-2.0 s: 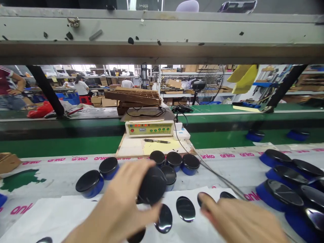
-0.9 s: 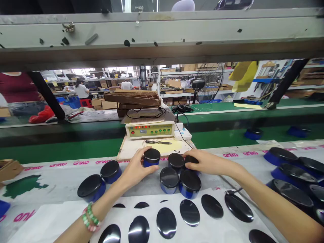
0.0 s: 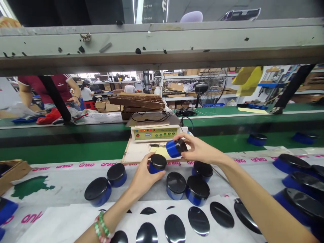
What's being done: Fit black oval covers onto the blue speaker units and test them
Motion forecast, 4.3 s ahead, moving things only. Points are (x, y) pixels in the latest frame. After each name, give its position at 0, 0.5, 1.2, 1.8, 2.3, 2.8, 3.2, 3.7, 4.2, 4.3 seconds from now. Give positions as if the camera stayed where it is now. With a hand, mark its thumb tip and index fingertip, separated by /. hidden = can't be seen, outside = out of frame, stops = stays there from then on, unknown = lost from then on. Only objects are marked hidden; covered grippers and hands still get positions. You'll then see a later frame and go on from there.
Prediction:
blue speaker unit: (157, 164) (156, 169) (156, 168) (156, 162) (135, 170) (126, 172) stops
blue speaker unit: (176, 148) (174, 155) (113, 191) stops
blue speaker unit: (176, 185) (176, 185) (176, 185) (176, 185) (176, 185) (176, 185) (187, 172) stops
blue speaker unit: (257, 139) (257, 139) (257, 139) (257, 139) (257, 139) (257, 139) (257, 139) (242, 132) (174, 197) (160, 211)
black test cable with plug: (228, 174) (228, 174) (228, 174) (228, 174) (228, 174) (235, 173) (217, 164) (210, 159) (193, 148) (192, 154)
left hand: (164, 172)/(156, 154) (152, 174)/(148, 151) (102, 185)/(110, 162) (132, 175)/(141, 166) (116, 172)/(123, 166) (162, 186)/(160, 168) (188, 181)/(188, 162) (163, 178)/(164, 170) (161, 176)/(170, 165) (144, 172)/(162, 175)
right hand: (181, 155)/(173, 143) (177, 150)/(173, 148) (118, 185)/(121, 171) (153, 164)/(148, 155) (125, 172)/(126, 168) (192, 154)/(190, 152) (239, 163)/(237, 159) (228, 125)/(231, 122) (205, 186)/(189, 166) (207, 190)/(193, 168)

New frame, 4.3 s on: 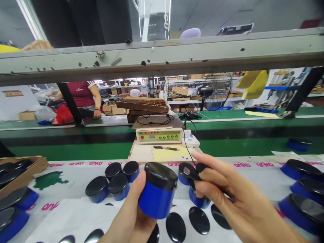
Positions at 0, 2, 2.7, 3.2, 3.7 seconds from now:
blue speaker unit: (157, 190) (192, 219) (185, 188) hidden hidden
blue speaker unit: hidden (309, 209) (298, 198) (200, 188) (168, 193)
black test cable with plug: (189, 153) (188, 156) (238, 179) (206, 154) (187, 156)
left hand: (146, 166)/(163, 171) (190, 236)/(185, 189) (184, 193)/(180, 167) (196, 185)/(191, 157) (159, 173)/(169, 169)
right hand: (200, 182)/(188, 163) (213, 237)/(201, 238) (284, 190)/(301, 198) (219, 199)/(239, 197) (192, 194)/(192, 200)

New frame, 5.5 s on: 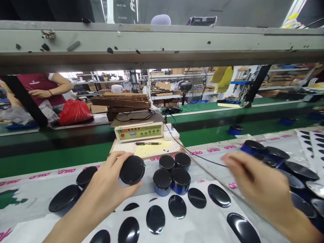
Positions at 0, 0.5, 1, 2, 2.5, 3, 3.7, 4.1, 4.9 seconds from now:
blue speaker unit: (180, 181) (180, 181) (180, 181) (180, 181) (180, 181) (180, 181) (180, 181) (178, 178) (155, 171)
blue speaker unit: (132, 170) (154, 164) hidden hidden (149, 165) (149, 165) (149, 165) (150, 163) (142, 166)
blue speaker unit: hidden (276, 156) (200, 154) (140, 191) (148, 196) (154, 200) (126, 179) (145, 191) (145, 191)
black test cable with plug: (200, 157) (214, 148) (218, 178) (166, 148) (156, 147) (156, 149) (202, 151) (210, 151) (210, 151)
left hand: (139, 174)/(135, 156) (154, 159)/(150, 148) (165, 151)/(169, 145) (156, 227)/(144, 165) unknown
right hand: (224, 161)/(220, 160) (250, 155)/(257, 151) (205, 160)/(217, 151) (168, 194)/(172, 210) (167, 213)/(162, 218) (168, 218)/(164, 223) (219, 154)/(220, 158) (174, 187)/(168, 169) (161, 178)/(152, 159)

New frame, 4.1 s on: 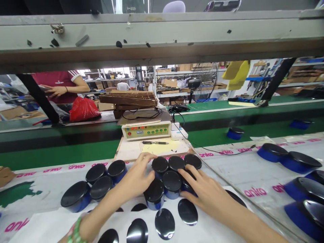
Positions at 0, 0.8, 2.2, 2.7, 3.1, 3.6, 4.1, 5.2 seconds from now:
blue speaker unit: (188, 182) (166, 175) (121, 190) stops
blue speaker unit: (176, 163) hidden (189, 148) (196, 146) (142, 149) (135, 171) (135, 171) outside
blue speaker unit: (172, 184) (172, 184) hidden hidden (188, 183) stops
blue speaker unit: (160, 166) (176, 165) stops
blue speaker unit: (154, 194) (154, 194) (182, 189) (208, 187) stops
black oval cover: (165, 223) (165, 223) (165, 223) (165, 223) (165, 223) (165, 223) hidden outside
left hand: (152, 172)/(159, 159) (110, 162)/(112, 153) (186, 204)/(182, 174) (202, 185)/(194, 161) (188, 166)/(182, 153) outside/(152, 228) outside/(123, 230) outside/(141, 230)
right hand: (184, 192)/(177, 172) (173, 184)/(163, 163) (195, 145)/(190, 139) (203, 141)/(197, 135) (138, 151)/(137, 142) (158, 181)/(145, 182) outside outside

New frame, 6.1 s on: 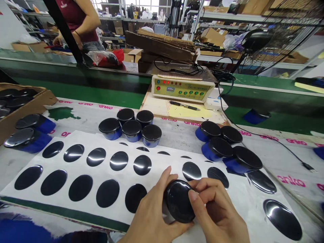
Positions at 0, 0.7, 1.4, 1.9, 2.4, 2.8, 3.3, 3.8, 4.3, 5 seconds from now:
blue speaker unit: (151, 135) (151, 135) (153, 134) (193, 180) (192, 180) (192, 181) (193, 181) (194, 180) (198, 181) (147, 86)
blue speaker unit: (177, 202) (142, 137) (114, 85) stops
black oval cover: (181, 201) (139, 130) (112, 83) stops
black oval cover: (218, 177) (218, 177) (201, 178) (207, 186) (201, 185) (194, 185) (194, 184) (195, 184) (197, 182) (145, 84)
right hand: (196, 189)/(198, 208) (227, 183)/(213, 172) (234, 192)/(205, 179) (236, 191)/(219, 188) unknown

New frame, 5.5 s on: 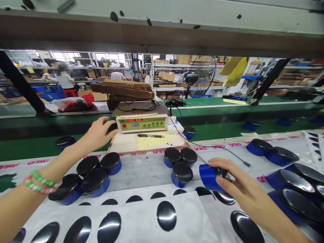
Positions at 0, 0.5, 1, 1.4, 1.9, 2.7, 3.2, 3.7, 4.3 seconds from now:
blue speaker unit: (93, 139) (76, 142) stops
blue speaker unit: (189, 157) (189, 157) (189, 157) (189, 157) (189, 157) (174, 152) stops
blue speaker unit: (182, 174) (182, 174) (187, 179) (202, 177) (188, 161) stops
blue speaker unit: (172, 157) (172, 157) (174, 157) (177, 158) (162, 174) (134, 163) stops
blue speaker unit: (213, 178) (110, 171) (119, 183) stops
blue speaker unit: (189, 132) (189, 132) (189, 132) (189, 132) (189, 132) (189, 132) (216, 135) (231, 131) (231, 131)
black oval cover: (92, 136) (74, 138) stops
black oval cover: (167, 216) (167, 216) (167, 216) (167, 216) (167, 216) (167, 216) (167, 216) (165, 223) hidden
left hand: (117, 130)/(115, 124) (142, 129)/(142, 128) (173, 168)/(183, 149) (181, 173)/(179, 140) (157, 188)/(160, 143) (136, 168)/(135, 153) (87, 204)/(89, 179) outside/(137, 210) (143, 219)/(136, 198)
right hand: (218, 176)/(210, 166) (104, 189)/(107, 186) (182, 179)/(175, 167) (196, 175)/(191, 163) (157, 177)/(151, 161) (173, 152)/(173, 142) (209, 131)/(212, 130) (181, 216)/(163, 222) unknown

